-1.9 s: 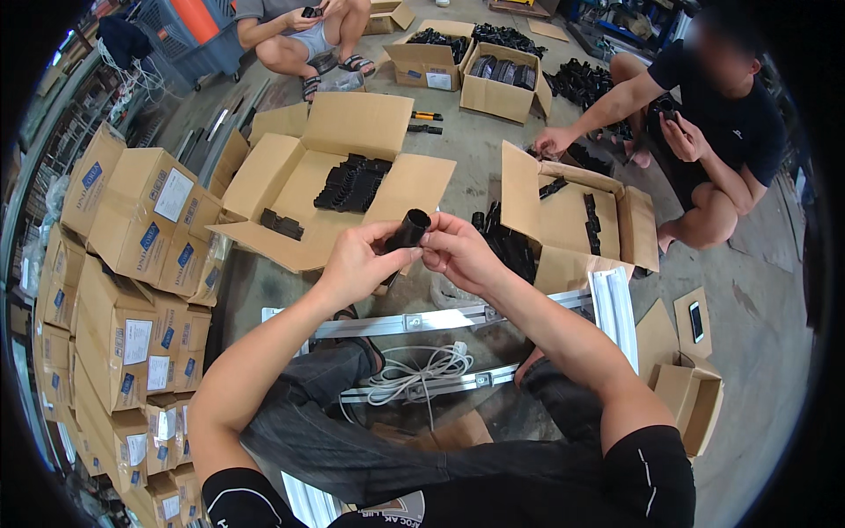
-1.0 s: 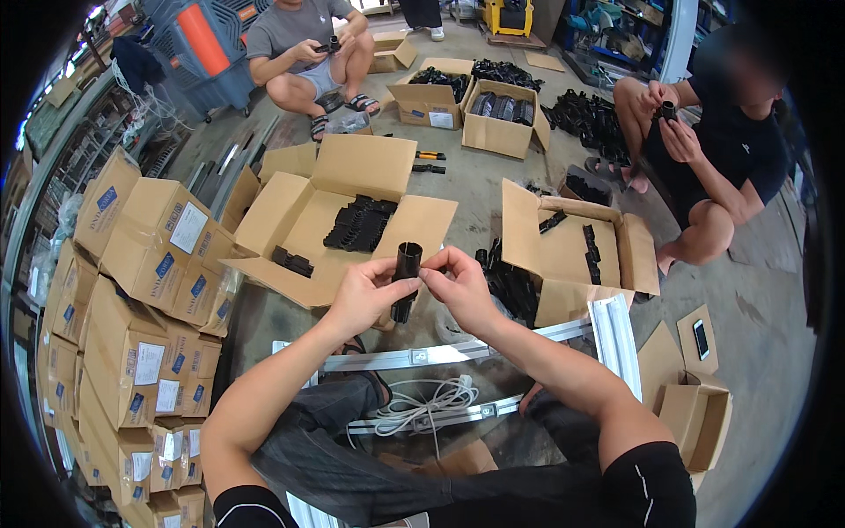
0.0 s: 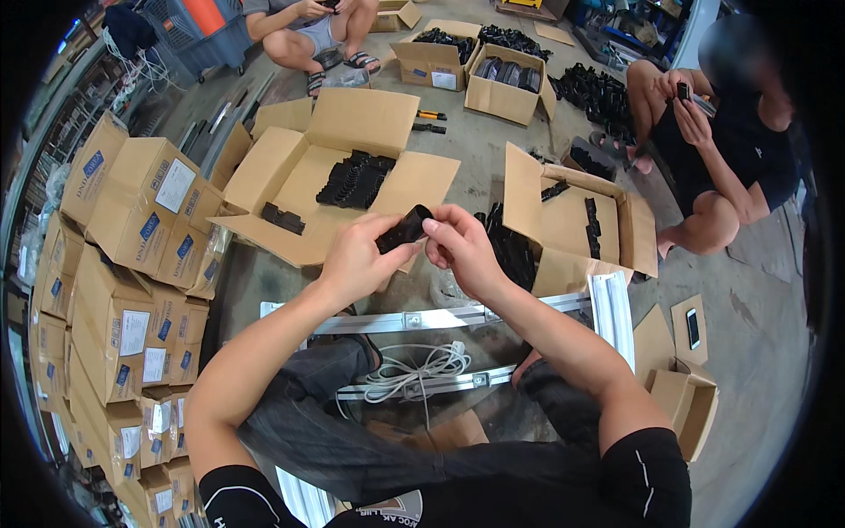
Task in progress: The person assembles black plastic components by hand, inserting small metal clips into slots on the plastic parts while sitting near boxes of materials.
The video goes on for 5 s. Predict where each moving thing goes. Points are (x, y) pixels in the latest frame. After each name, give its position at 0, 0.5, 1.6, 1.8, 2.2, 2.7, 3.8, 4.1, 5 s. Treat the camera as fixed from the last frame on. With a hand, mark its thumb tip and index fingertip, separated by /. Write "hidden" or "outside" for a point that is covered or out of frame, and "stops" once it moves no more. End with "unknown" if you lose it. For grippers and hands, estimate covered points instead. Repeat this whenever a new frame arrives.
black tubular plastic connector: (403, 230) (409, 251) (402, 234) (403, 233) stops
left hand: (415, 249)/(411, 221) (419, 260)/(422, 240) (406, 245)/(407, 235) (406, 248)/(409, 239) (411, 252)/(415, 242) stops
right hand: (429, 225)/(426, 226) (434, 226)/(427, 227) (436, 226)/(432, 224) (426, 234)/(425, 227) (425, 245)/(426, 234) (422, 248)/(422, 238) (427, 259)/(422, 246) (425, 255)/(425, 243) (421, 253)/(429, 244)

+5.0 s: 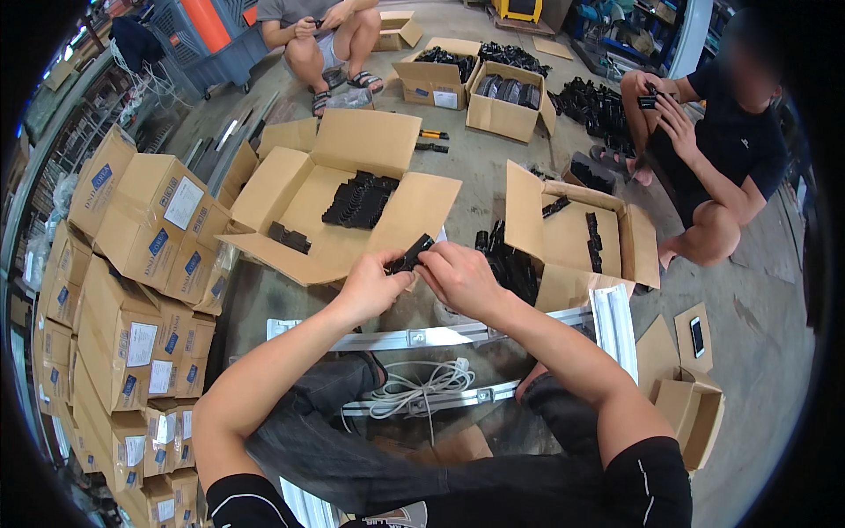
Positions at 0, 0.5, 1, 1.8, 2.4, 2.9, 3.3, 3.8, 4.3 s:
black tubular plastic connector: (409, 256) (411, 256) (413, 257) (410, 256) (411, 258) (409, 262) (407, 268) (403, 283) (406, 295)
left hand: (412, 275)/(415, 264) (412, 276)/(413, 263) (414, 275)/(410, 257) (415, 276)/(411, 260) (414, 278)/(417, 268) (414, 280)/(419, 271) (409, 276)/(414, 271) (412, 288)/(414, 284) (415, 290)/(416, 291)
right hand: (422, 272)/(429, 264) (420, 269)/(436, 263) (423, 271)/(436, 263) (420, 271)/(435, 261) (423, 270)/(432, 259) (423, 274)/(434, 262) (434, 271)/(430, 243) (429, 289)/(416, 262) (423, 307)/(420, 279)

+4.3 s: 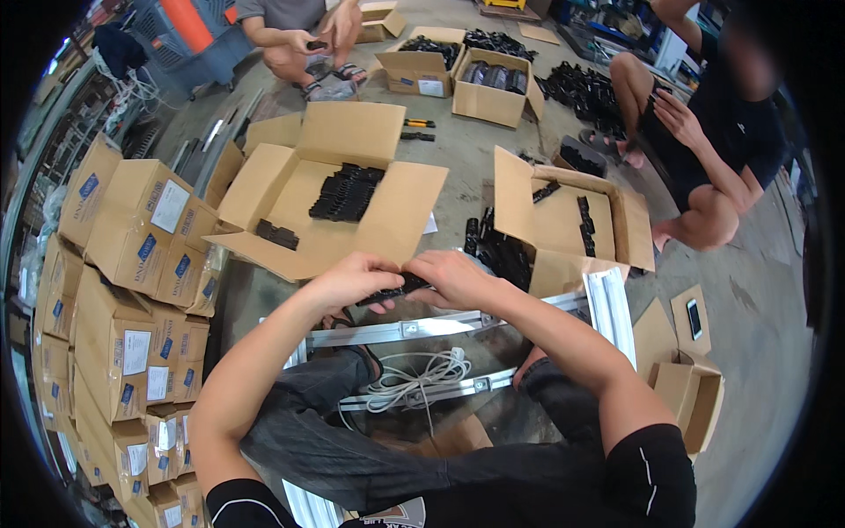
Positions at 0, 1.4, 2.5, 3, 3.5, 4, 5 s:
left hand: (404, 282)/(406, 283) (386, 287)/(375, 272) (336, 266)/(325, 251) (334, 270)/(323, 252) (315, 261)/(305, 254) (324, 245)/(318, 247) (324, 232)/(321, 218)
right hand: (414, 299)/(409, 270) (510, 276)/(515, 275) (487, 193)/(503, 181) (493, 184)/(508, 181) (487, 189)/(499, 195) (551, 197)/(554, 206) (534, 188)/(537, 196)

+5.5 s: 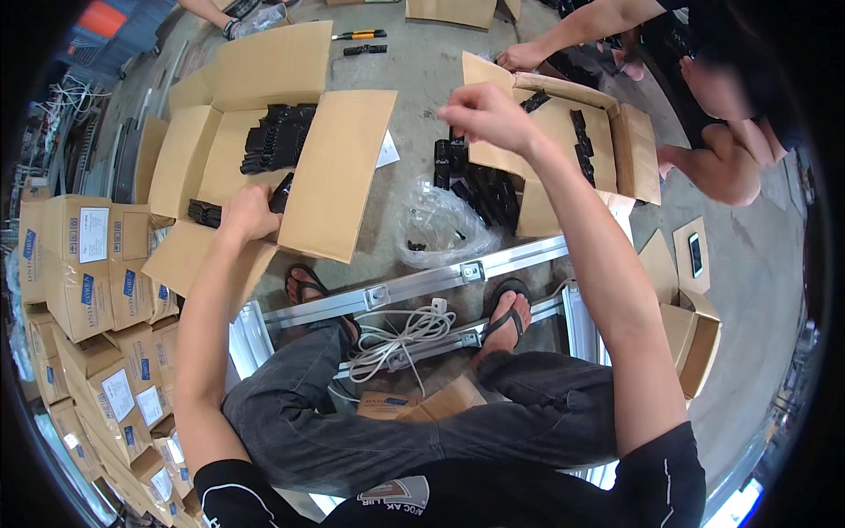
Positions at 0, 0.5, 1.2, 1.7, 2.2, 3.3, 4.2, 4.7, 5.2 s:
black tubular plastic connector: (281, 194) (283, 197) (283, 197) (264, 185) (227, 255) (241, 226) (241, 245) (250, 253) (254, 272)
left hand: (280, 217)/(262, 202) (288, 219)/(270, 204) (282, 218)/(270, 204) (267, 208)/(263, 203) (224, 280)/(252, 238) (223, 229)/(256, 218) (231, 249)/(238, 205) (265, 293)/(267, 235) (275, 310)/(280, 266)
right hand: (440, 116)/(450, 129) (466, 240)/(463, 240) (459, 239)/(460, 234) (447, 217)/(451, 221) (424, 146)/(427, 158) (234, 178)/(249, 184) (220, 186)/(247, 207) (236, 172)/(255, 201) (210, 221)/(238, 226)

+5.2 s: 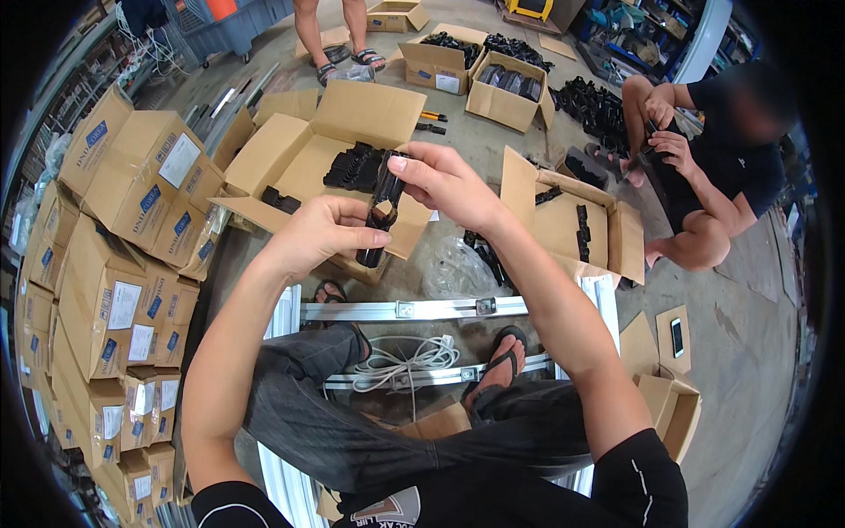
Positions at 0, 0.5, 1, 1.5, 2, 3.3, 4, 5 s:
black tubular plastic connector: (382, 209) (383, 211) (382, 216) (380, 216) (387, 216) (349, 171) stops
left hand: (383, 239)/(385, 223) (385, 235)/(386, 223) (378, 241)/(380, 226) (380, 241)/(383, 225) (389, 253)/(393, 235) (359, 195)/(363, 191) (362, 200)/(363, 195) (365, 198)/(368, 182)
right hand: (393, 158)/(387, 177) (395, 164)/(398, 184) (397, 178)/(416, 198) (395, 182)/(411, 195) (394, 173)/(408, 191) (424, 204)/(415, 196) (438, 199)/(435, 199) (392, 175)/(382, 173)

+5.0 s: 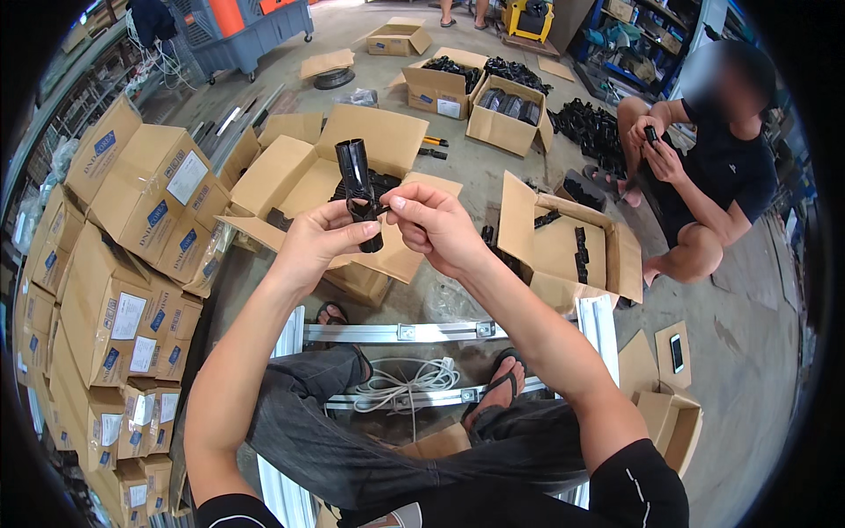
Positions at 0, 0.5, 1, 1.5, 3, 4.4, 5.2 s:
black tubular plastic connector: (360, 195) (367, 192) (368, 193) (396, 219) (362, 193) (371, 186) (389, 188)
left hand: (372, 224)/(374, 208) (379, 231)/(379, 206) (379, 231)/(381, 199) (380, 246)/(373, 213) (369, 219)/(367, 228) (376, 219)/(374, 218) (387, 226)/(377, 207)
right hand: (397, 202)/(388, 200) (390, 213)/(393, 213) (390, 212)/(385, 212) (388, 213)/(394, 223) (448, 263)/(447, 277) (471, 204)/(469, 205) (396, 223)/(397, 208)

